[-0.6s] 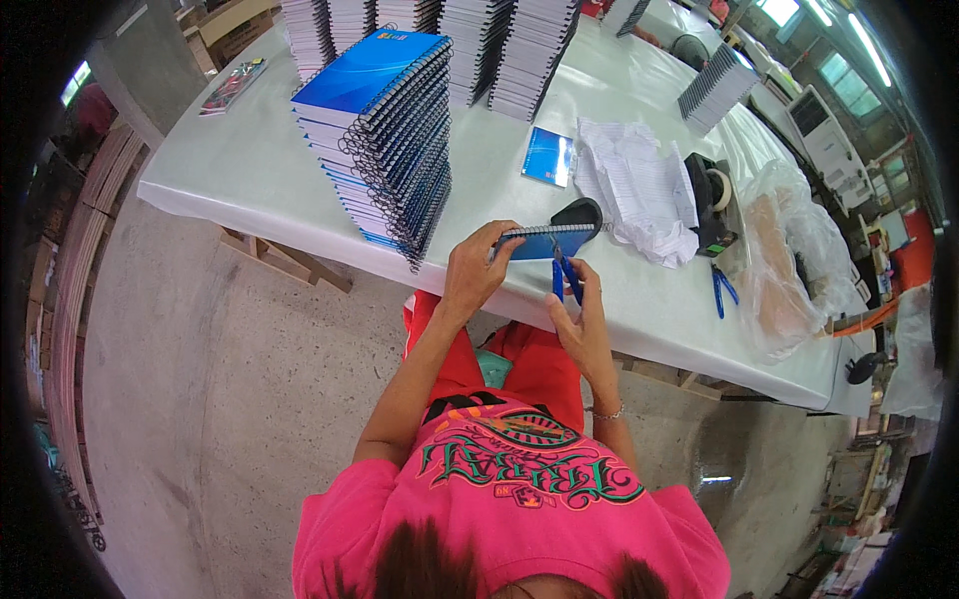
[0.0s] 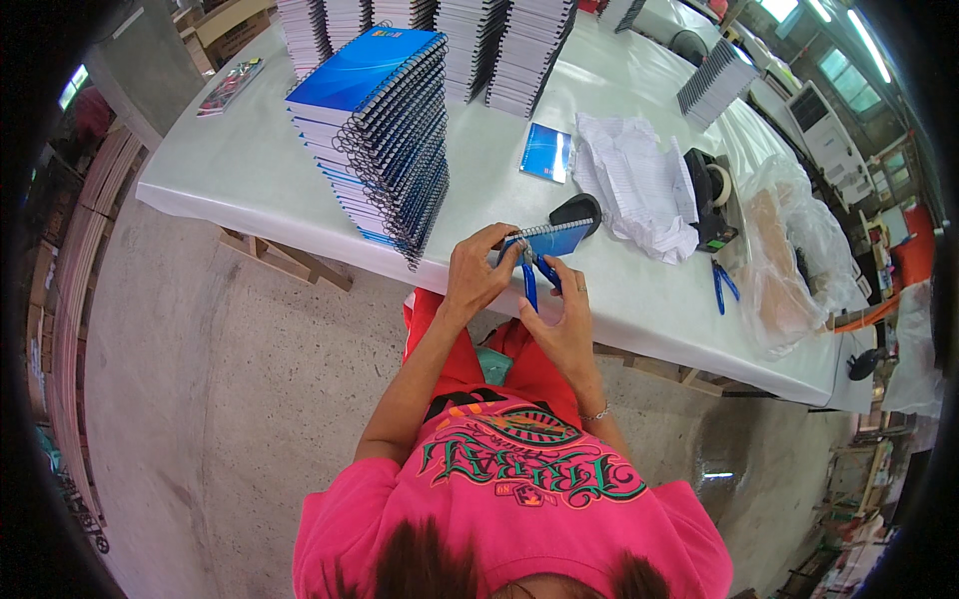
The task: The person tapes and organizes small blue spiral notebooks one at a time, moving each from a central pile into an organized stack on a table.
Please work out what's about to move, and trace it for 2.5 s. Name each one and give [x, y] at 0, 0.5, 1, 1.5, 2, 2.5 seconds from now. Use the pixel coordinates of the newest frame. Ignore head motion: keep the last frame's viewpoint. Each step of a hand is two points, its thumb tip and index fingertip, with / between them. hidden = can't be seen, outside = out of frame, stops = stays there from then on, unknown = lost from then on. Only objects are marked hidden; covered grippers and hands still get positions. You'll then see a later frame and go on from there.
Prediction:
small blue spiral notebook: [545, 241] [546, 240] [548, 240] [542, 244] [362, 23] [367, 66]
blue-handled pliers: [535, 273] [535, 272] [529, 276] [537, 290] [658, 273] [661, 277]
left hand: [514, 246]/[518, 230] [519, 239]/[519, 227] [512, 245]/[516, 231] [510, 247]/[513, 234] [302, 22]/[288, 20] [307, 68]/[302, 75]
right hand: [522, 302]/[551, 258] [523, 303]/[552, 258] [522, 305]/[546, 259] [551, 300]/[533, 287] [652, 286]/[672, 266] [576, 185]/[581, 171]

